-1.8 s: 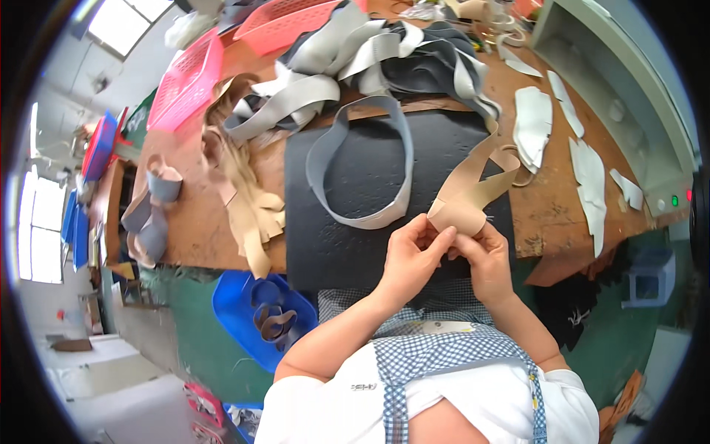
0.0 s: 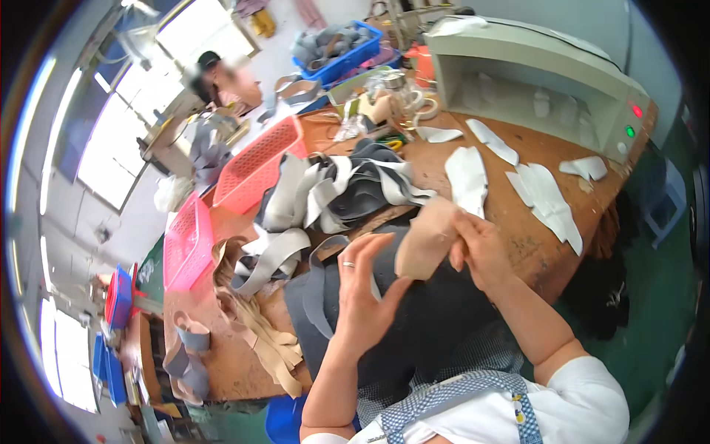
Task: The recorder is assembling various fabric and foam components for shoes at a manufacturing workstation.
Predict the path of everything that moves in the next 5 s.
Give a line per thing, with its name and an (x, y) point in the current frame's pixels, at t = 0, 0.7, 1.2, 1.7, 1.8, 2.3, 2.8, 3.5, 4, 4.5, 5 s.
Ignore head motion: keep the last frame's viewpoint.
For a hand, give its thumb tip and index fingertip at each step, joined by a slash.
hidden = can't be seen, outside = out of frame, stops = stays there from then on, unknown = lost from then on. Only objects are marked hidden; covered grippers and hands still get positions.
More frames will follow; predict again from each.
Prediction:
tan lining strip: (427, 239) (405, 281) (402, 289) (404, 331) (391, 322) (396, 301) (382, 296) (369, 266) (367, 315) stops
gray shoe upper loop: (318, 283) (318, 283) (318, 283) (318, 283) (327, 297) (330, 292) (320, 303) (332, 308) (357, 376) (330, 319) (274, 256)
left hand: (405, 279)/(388, 240) (406, 311)/(402, 308) (393, 313)/(401, 320) (378, 335)/(361, 308) (374, 329)/(363, 315) (366, 318)/(359, 311) (337, 320)/(332, 313) (328, 323)/(334, 313) (321, 334)/(343, 319) (310, 366)/(317, 332) (238, 322)/(224, 312)
right hand: (449, 214)/(439, 230) (416, 306)/(411, 288) (410, 309)/(400, 298) (427, 351)/(409, 328) (408, 333)/(398, 327) (401, 309)/(396, 306) (372, 307)/(364, 306) (377, 293)/(366, 287) (390, 362)/(363, 360) (336, 278)/(319, 277) (305, 220)/(288, 205)

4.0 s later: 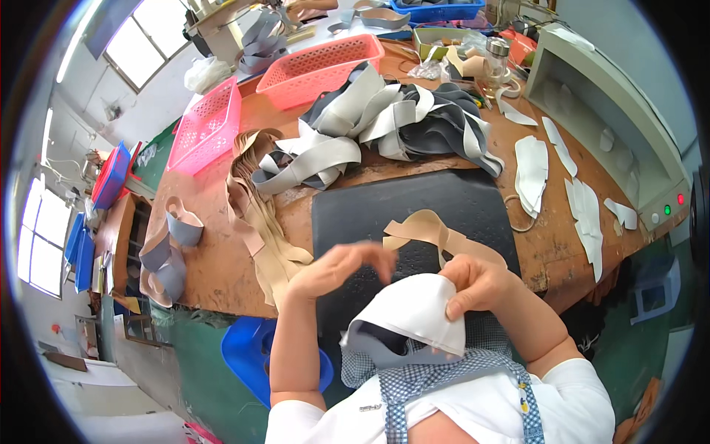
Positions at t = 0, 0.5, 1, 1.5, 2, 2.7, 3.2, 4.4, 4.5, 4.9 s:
tan lining strip: (444, 239) (444, 239) (444, 239) (444, 239) (496, 227) (498, 234) (476, 238) (507, 190) (511, 163) (482, 201)
gray shoe upper loop: (408, 320) (371, 245) (330, 155) (342, 218) stops
left hand: (366, 259)/(387, 250) (338, 294)/(350, 256) (254, 219)/(241, 203) (270, 243)/(265, 224) (445, 288)/(450, 281) (464, 289)/(484, 250) (456, 240)/(447, 240) (425, 285)/(431, 271) (422, 284)/(425, 261) (436, 273)/(433, 258)
right hand: (451, 312)/(418, 303) (406, 201)/(385, 194) (389, 127)/(373, 106) (477, 281)/(480, 253) (503, 237)/(497, 228) (478, 284)/(481, 282) (469, 282)/(457, 263) (550, 168)/(537, 174) (543, 162)/(527, 165) (463, 230)/(460, 222)

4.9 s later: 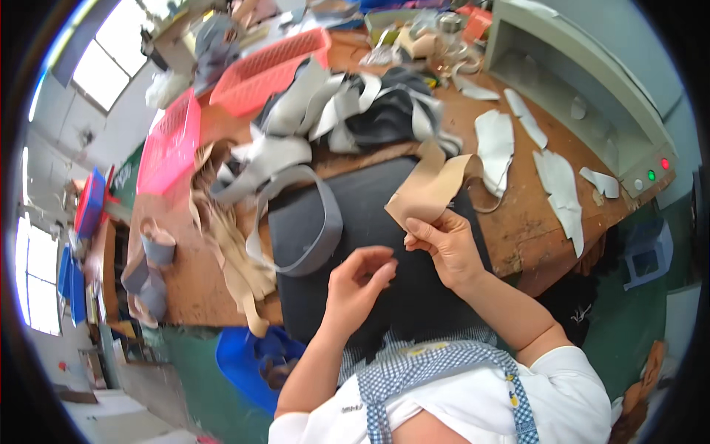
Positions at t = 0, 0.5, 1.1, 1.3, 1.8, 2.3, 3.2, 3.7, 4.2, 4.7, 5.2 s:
tan lining strip: (425, 192) (410, 236) (405, 238) (426, 240) (390, 232) (376, 292) (386, 305) (382, 301) (373, 312) stops
gray shoe upper loop: (294, 221) (294, 221) (294, 221) (294, 221) (332, 215) (361, 230) (368, 238) (370, 237) (371, 240) (373, 243) (371, 236)
left hand: (392, 270)/(389, 253) (389, 260)/(389, 266) (374, 259)/(387, 263) (342, 234)/(333, 229) (323, 245)/(321, 232) (353, 269)/(344, 249) (355, 265)/(354, 246) (354, 268)/(351, 258) (357, 283)/(351, 272) (365, 287)/(361, 278) (360, 277)/(354, 267)
right hand: (415, 223)/(412, 215) (398, 267)/(394, 257) (397, 270)/(394, 255) (420, 275)/(416, 256) (372, 244)/(366, 243) (380, 253)/(370, 243) (385, 258)/(373, 246) (381, 263)/(373, 240) (406, 259)/(379, 234) (389, 254)/(385, 238) (371, 253)/(365, 237)

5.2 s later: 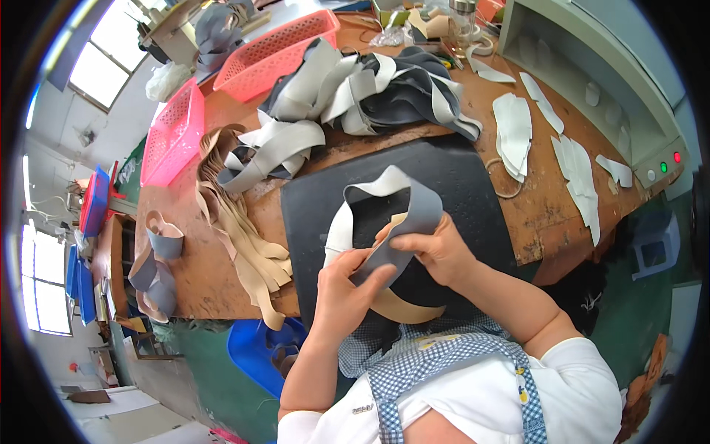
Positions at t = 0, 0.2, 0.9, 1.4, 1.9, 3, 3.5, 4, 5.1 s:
tan lining strip: (394, 306) (372, 178) (369, 190) (372, 188) (366, 198) (353, 239) (433, 184) (400, 183) (371, 198)
gray shoe upper loop: (394, 224) (376, 194) (368, 216) (373, 224) (370, 227) (367, 199) (375, 223) (369, 222) (346, 243)
left hand: (384, 268)/(377, 257) (356, 239)/(350, 229) (365, 259)/(358, 251) (372, 258)/(369, 252) (379, 245)/(377, 238) (388, 270)/(385, 251) (365, 237)/(372, 219) (361, 242)/(366, 228) (372, 259)/(370, 233)
right hand: (397, 243)/(389, 226) (376, 213)/(361, 186) (380, 221)/(374, 199) (391, 201)/(382, 184) (387, 204)/(375, 188) (401, 273)/(375, 240) (415, 265)/(417, 254) (406, 252)/(409, 239) (388, 283)/(385, 213)

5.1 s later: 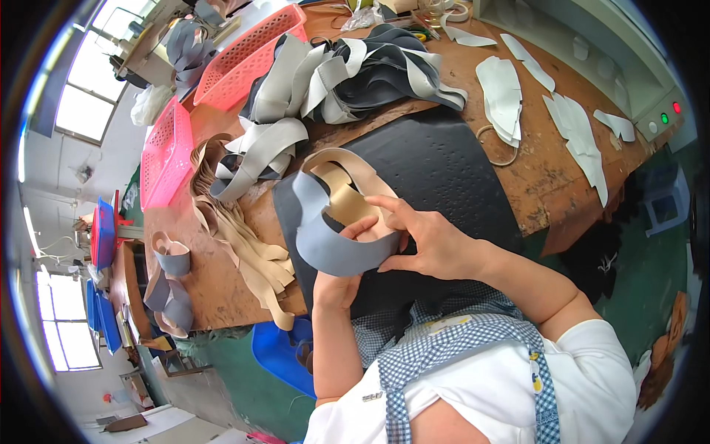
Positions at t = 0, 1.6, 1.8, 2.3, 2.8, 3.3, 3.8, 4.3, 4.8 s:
tan lining strip: (357, 183) (368, 186) (370, 184) (372, 187) (371, 186) (371, 187) (389, 181) (390, 177) (388, 174)
gray shoe upper loop: (338, 233) (338, 220) (338, 218) (342, 222) (343, 222) (346, 227) (359, 228) (364, 231) (369, 236)
left hand: (367, 246)/(365, 219) (364, 239)/(351, 221) (361, 240)/(353, 225) (354, 241)/(348, 229) (355, 240)/(349, 227) (357, 235)/(352, 226) (347, 235)/(346, 231) (352, 237)/(349, 236) (365, 243)/(361, 238)
right hand: (386, 269)/(372, 197) (387, 246)/(398, 241) (386, 241)/(401, 238) (386, 245)/(389, 240) (383, 244)/(384, 240) (389, 243)/(389, 238) (392, 246)/(389, 241) (382, 247)/(382, 243) (373, 234)/(377, 229)

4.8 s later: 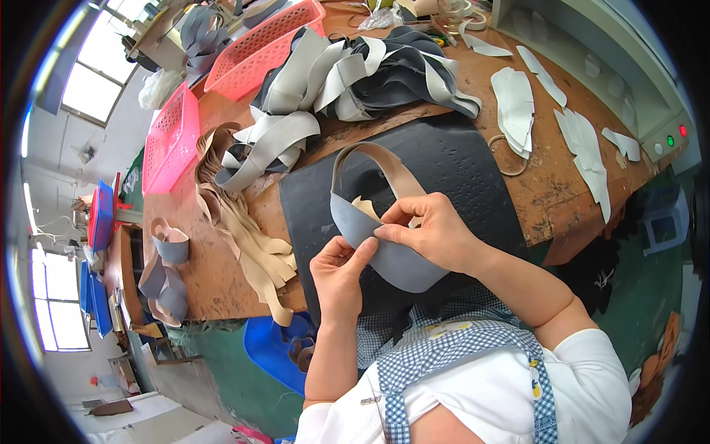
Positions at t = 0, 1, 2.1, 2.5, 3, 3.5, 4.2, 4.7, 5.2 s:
tan lining strip: (397, 174) (335, 143) (391, 211) (421, 205) (419, 214) (415, 218) (394, 233) (380, 242) (382, 242)
gray shoe upper loop: (375, 235) (349, 180) (388, 178) (391, 189) (375, 204) (376, 202) (382, 207) (383, 213) (387, 214)
left hand: (370, 243)/(366, 237) (418, 207)/(414, 196) (409, 223)/(407, 214) (411, 219)/(404, 212) (399, 211)/(396, 221) (409, 228)/(403, 220) (401, 248)/(403, 232) (412, 259)/(415, 226) (411, 255)/(417, 227)
right hand: (379, 234)/(383, 229) (433, 205)/(418, 200) (444, 214)/(448, 173) (453, 216)/(453, 174) (442, 245)/(436, 210) (437, 237)/(433, 220) (427, 222)/(424, 202) (431, 231)/(428, 223) (442, 220)/(440, 214)

